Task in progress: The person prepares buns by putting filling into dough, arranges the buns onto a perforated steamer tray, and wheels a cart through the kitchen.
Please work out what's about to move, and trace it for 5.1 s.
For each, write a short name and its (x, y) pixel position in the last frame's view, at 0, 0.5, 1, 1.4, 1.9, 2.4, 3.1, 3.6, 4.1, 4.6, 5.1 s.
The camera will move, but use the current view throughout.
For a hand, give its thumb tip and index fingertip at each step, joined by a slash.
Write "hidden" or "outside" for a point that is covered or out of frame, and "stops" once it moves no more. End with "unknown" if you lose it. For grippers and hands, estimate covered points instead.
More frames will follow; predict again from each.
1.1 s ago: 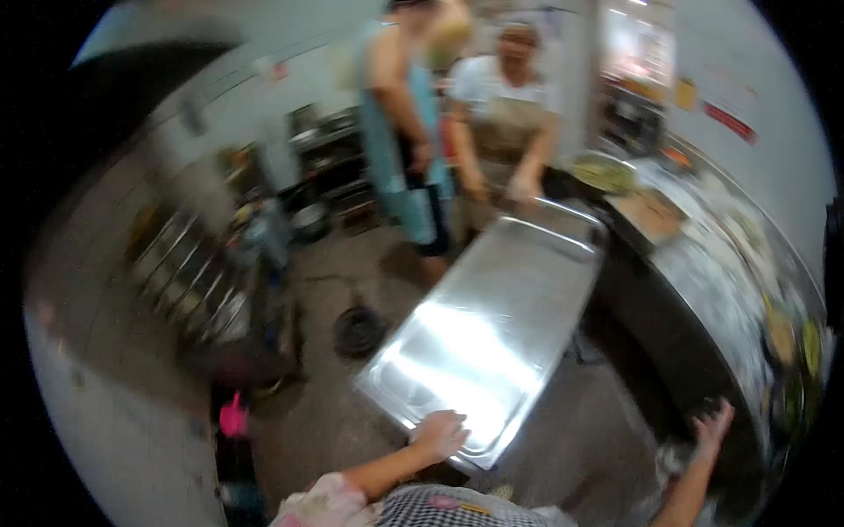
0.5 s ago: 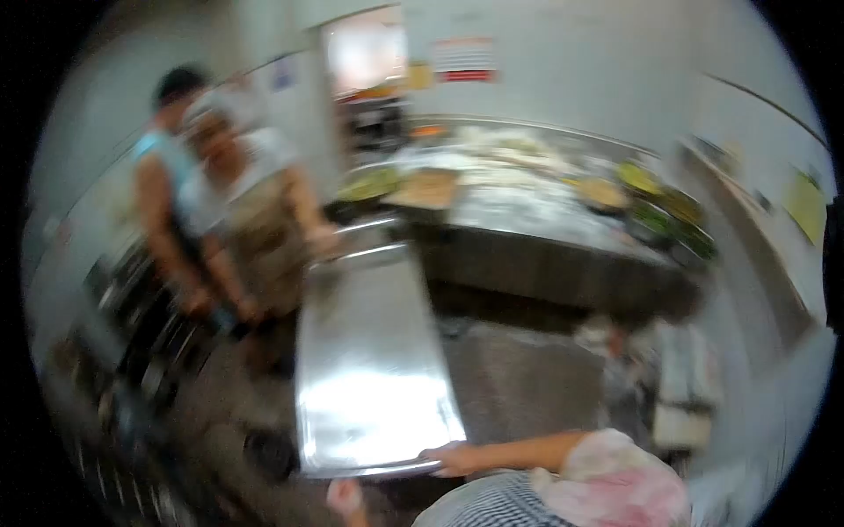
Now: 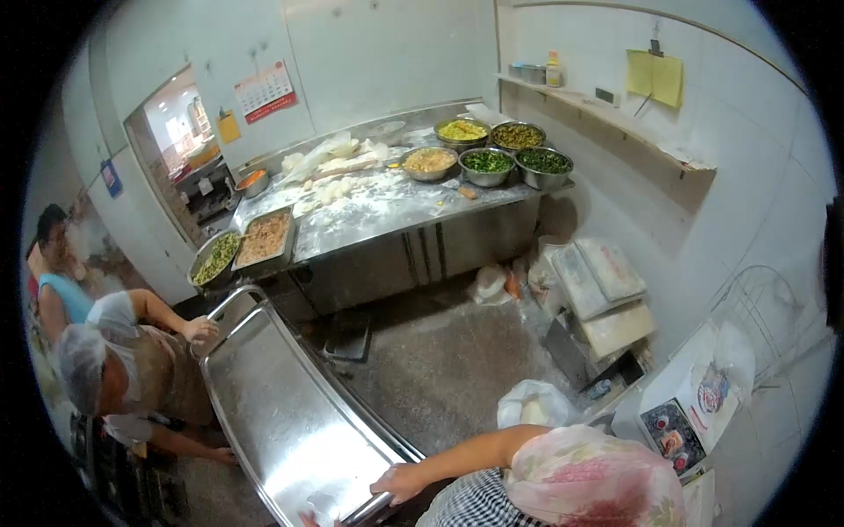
stainless steel cart: (287, 415) (268, 439) (254, 448) (258, 451) (262, 450) (262, 451) (286, 472) (283, 472) (291, 493) (277, 468) (278, 468)
left hand: (331, 521)/(307, 514) (375, 476)/(356, 466) outside outside outside outside outside outside outside outside outside
right hand: (396, 503)/(376, 491) (442, 445)/(435, 438) (360, 512)/(348, 500) (377, 514)/(357, 507) (376, 513)/(357, 507) (377, 513)/(355, 508) (376, 512)/(356, 507) (375, 513)/(358, 507) (376, 510)/(351, 509) (376, 517)/(358, 511) (376, 518)/(356, 511)

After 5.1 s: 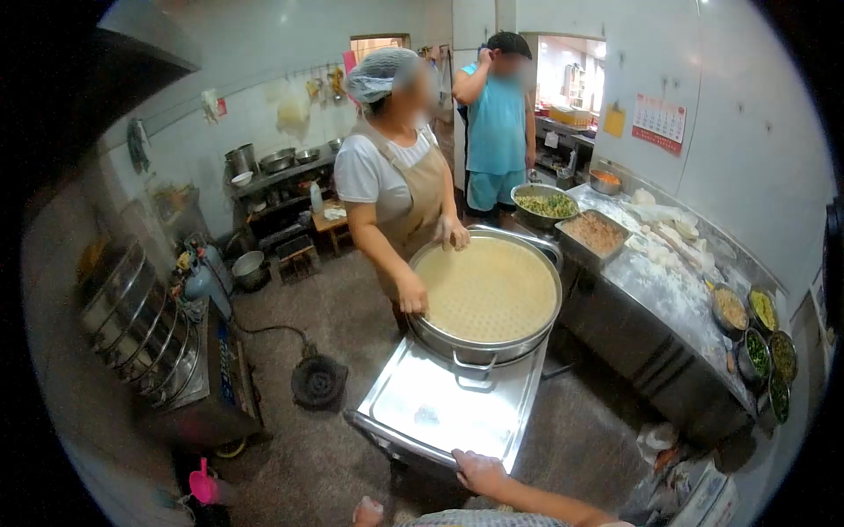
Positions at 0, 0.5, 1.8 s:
stainless steel cart: (460, 375) (461, 378) (438, 394)
left hand: (380, 503)/(374, 502) (381, 511)/(373, 510) (359, 524)/(348, 510)

